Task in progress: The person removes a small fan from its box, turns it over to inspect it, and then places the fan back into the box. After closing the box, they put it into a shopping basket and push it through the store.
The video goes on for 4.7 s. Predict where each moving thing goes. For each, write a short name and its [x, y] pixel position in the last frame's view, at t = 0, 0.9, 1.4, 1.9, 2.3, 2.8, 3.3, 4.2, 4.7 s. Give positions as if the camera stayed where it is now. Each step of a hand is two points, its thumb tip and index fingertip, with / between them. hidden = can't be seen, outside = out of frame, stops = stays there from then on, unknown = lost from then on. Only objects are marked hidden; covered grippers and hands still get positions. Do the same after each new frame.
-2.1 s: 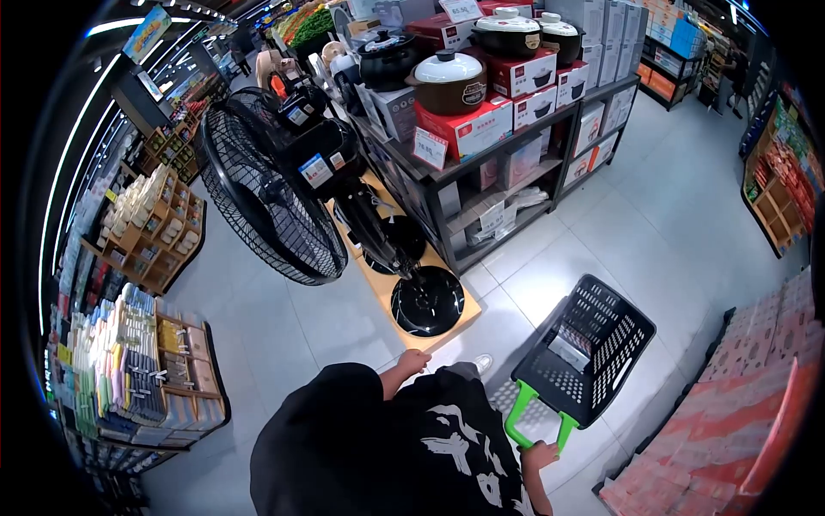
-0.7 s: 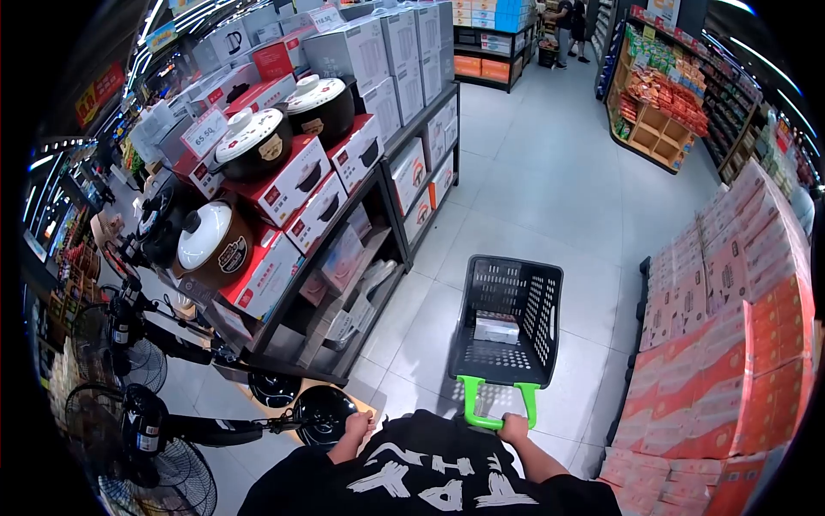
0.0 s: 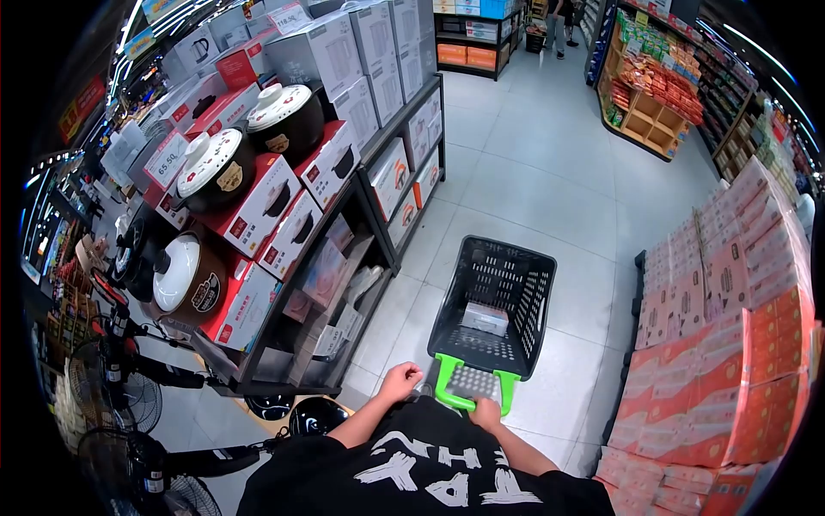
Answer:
black shopping basket with green handle: [491, 310] [480, 306] [484, 308] [481, 312] [485, 315] [485, 315] [480, 319] [459, 318] [478, 312]
left hand: [422, 376]/[418, 374] [455, 387]/[443, 382] [457, 382]/[441, 383] [459, 384]/[441, 385] [464, 382]/[446, 385] [467, 378]/[447, 381] [464, 381]/[444, 384] [451, 383]/[448, 378] [455, 375]/[450, 372]
right hand: [469, 409]/[472, 404] [448, 395]/[456, 384] [485, 397]/[493, 398] [487, 458]/[487, 460] [488, 461]/[485, 461] [498, 478]/[495, 479] [483, 453]/[481, 456] [503, 441]/[500, 445] [449, 396]/[463, 389]

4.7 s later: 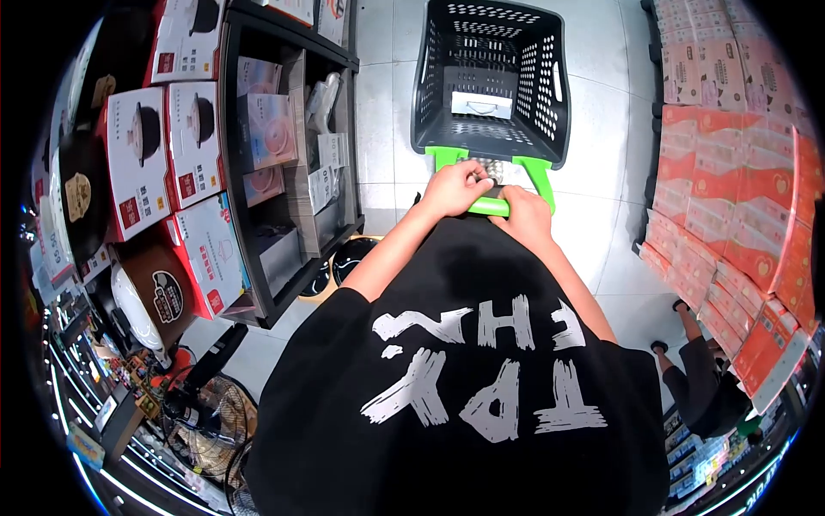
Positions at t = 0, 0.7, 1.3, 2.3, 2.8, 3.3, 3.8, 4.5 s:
black shopping basket with green handle: [490, 88] [499, 74] [495, 81] [520, 55] [507, 69] [482, 60] [468, 54] [458, 52]
small white fan box: [481, 104] [481, 104] [485, 93] [488, 71] [366, 59] [326, 195] [302, 213] [291, 205]
left hand: [489, 186]/[480, 181] [510, 119]/[500, 109] [493, 119]/[488, 105] [481, 69]/[469, 72] [359, 45]/[347, 56] [285, 179]/[295, 182] [267, 219]/[276, 213] [256, 229]/[269, 220]
right hand: [492, 218]/[506, 203] [508, 206]/[519, 202] [492, 200]/[505, 205] [503, 185]/[512, 185] [517, 178]/[526, 172] [515, 142]/[530, 135] [514, 116]/[529, 112] [514, 115]/[530, 113]

